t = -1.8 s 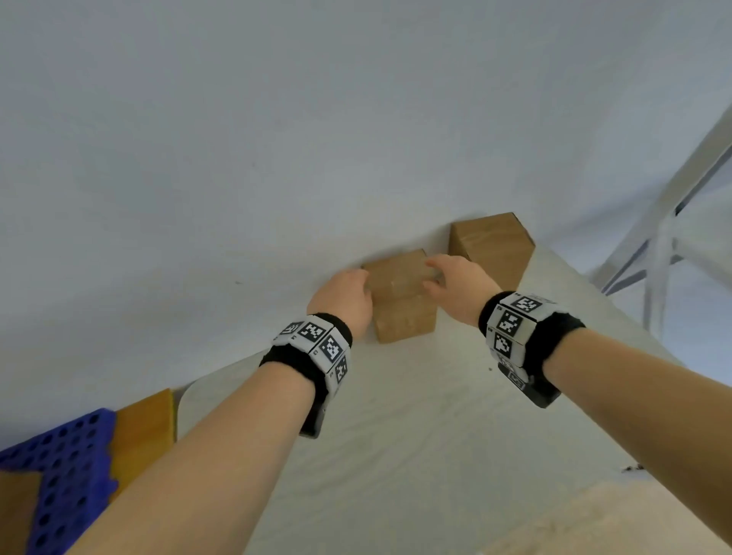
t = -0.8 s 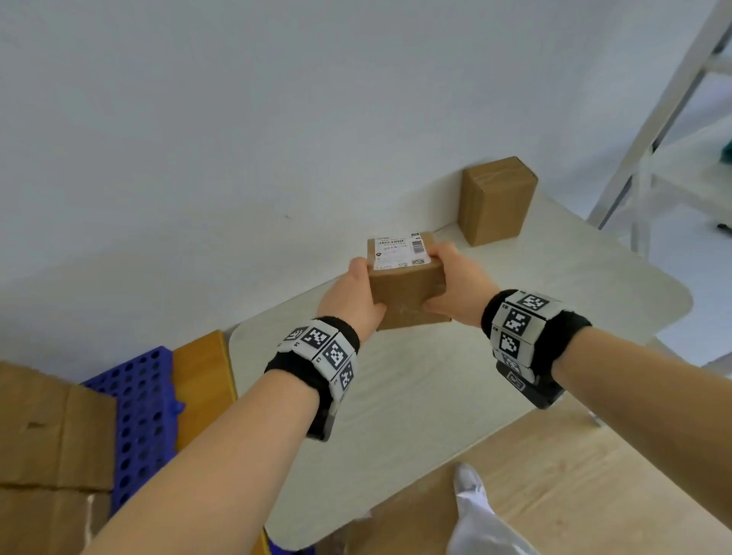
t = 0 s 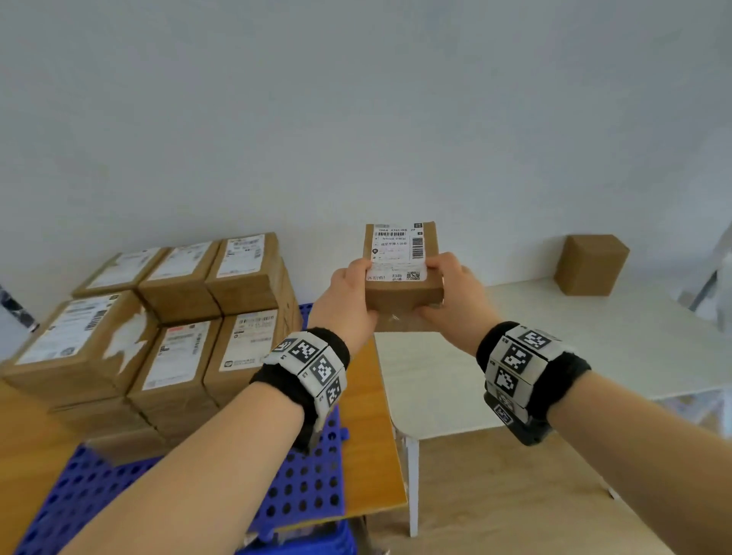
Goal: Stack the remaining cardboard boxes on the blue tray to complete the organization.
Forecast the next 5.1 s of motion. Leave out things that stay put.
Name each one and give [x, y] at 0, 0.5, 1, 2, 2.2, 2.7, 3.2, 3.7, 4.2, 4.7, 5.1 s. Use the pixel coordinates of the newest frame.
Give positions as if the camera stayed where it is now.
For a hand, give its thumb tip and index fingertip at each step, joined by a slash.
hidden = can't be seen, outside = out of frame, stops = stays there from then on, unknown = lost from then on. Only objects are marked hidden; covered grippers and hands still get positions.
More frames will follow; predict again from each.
small cardboard box with black-and-white shipping label: [403, 275] [243, 314] [153, 345] [164, 337] [164, 337] [159, 338] stops
left hand: [373, 306]/[368, 258] [206, 359]/[197, 307] [79, 342]/[99, 320] [78, 363]/[88, 336] [77, 362]/[87, 335] [77, 365]/[84, 336] [77, 366]/[84, 335] [80, 368]/[87, 338] [88, 357]/[87, 331] [207, 351]/[217, 315] [417, 346]/[419, 308]
right hand: [420, 309]/[424, 264] [245, 351]/[255, 295] [151, 373]/[171, 323] [160, 362]/[174, 316] [151, 366]/[169, 314] [152, 360]/[157, 322] [147, 362]/[156, 319] [134, 373]/[147, 324] [138, 378]/[147, 318] [235, 378]/[257, 315] [459, 373]/[492, 312]

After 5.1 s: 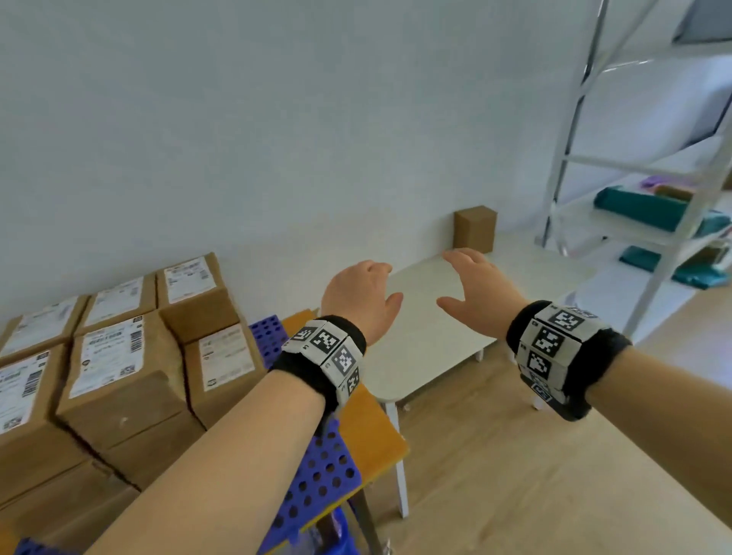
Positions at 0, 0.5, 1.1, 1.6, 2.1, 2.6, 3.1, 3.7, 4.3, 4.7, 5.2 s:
small cardboard box with red-marked shipping label: [475, 229] [475, 229] [475, 229] [473, 232] [472, 241] [479, 248] [464, 243] [422, 257] [296, 302] [244, 336] [225, 342]
left hand: [401, 286]/[390, 262] [495, 238]/[482, 223] [480, 202]/[472, 198] [475, 208]/[466, 208] [474, 219]/[458, 213] [482, 237]/[472, 223] [462, 246]/[452, 220] [433, 269]/[414, 235] [290, 328]/[263, 288] [216, 367]/[202, 327] [158, 394]/[132, 345]
right hand: [437, 295]/[444, 248] [523, 249]/[529, 215] [505, 205]/[508, 189] [494, 202]/[493, 208] [487, 213]/[492, 205] [496, 232]/[497, 219] [481, 242]/[488, 222] [455, 264]/[457, 238] [319, 319]/[320, 282] [249, 356]/[258, 317] [231, 357]/[235, 320]

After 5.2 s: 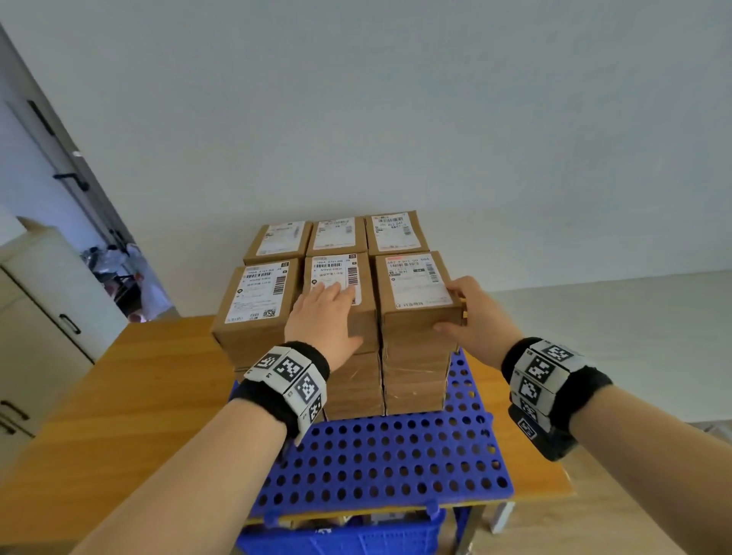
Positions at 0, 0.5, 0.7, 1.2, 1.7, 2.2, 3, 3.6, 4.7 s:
left hand: [364, 332]/[351, 280] [357, 319]/[352, 282] [355, 318]/[350, 282] [309, 288]/[277, 268] [283, 297]/[241, 292] [256, 299]/[237, 300] [298, 327]/[281, 291] [256, 351]/[235, 336] [278, 403]/[254, 389]
right hand: [434, 323]/[443, 288] [432, 319]/[442, 283] [430, 319]/[441, 283] [428, 290]/[450, 268] [428, 286]/[442, 273] [428, 285]/[438, 283] [375, 329]/[387, 287] [414, 337]/[451, 306] [420, 398]/[438, 371]

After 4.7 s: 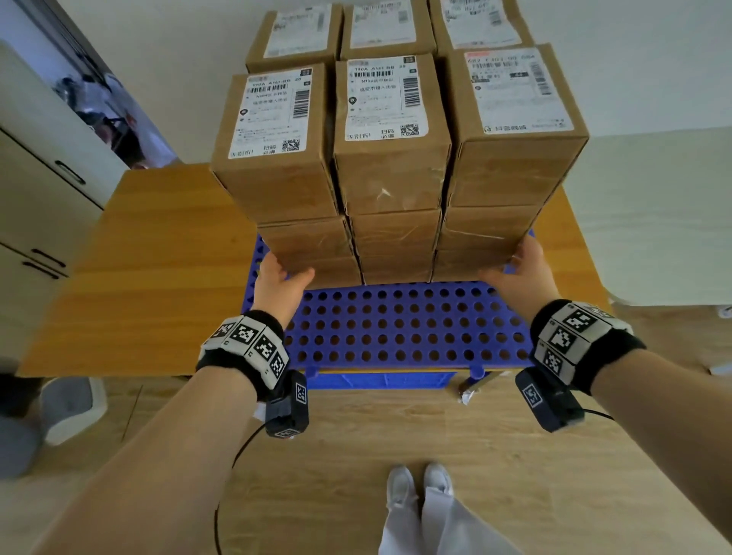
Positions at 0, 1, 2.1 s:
left hand: [311, 266]/[281, 249] [350, 263]/[352, 253] [376, 192]/[364, 120]
right hand: [481, 268]/[506, 237] [444, 269]/[436, 249] [434, 214]/[427, 125]

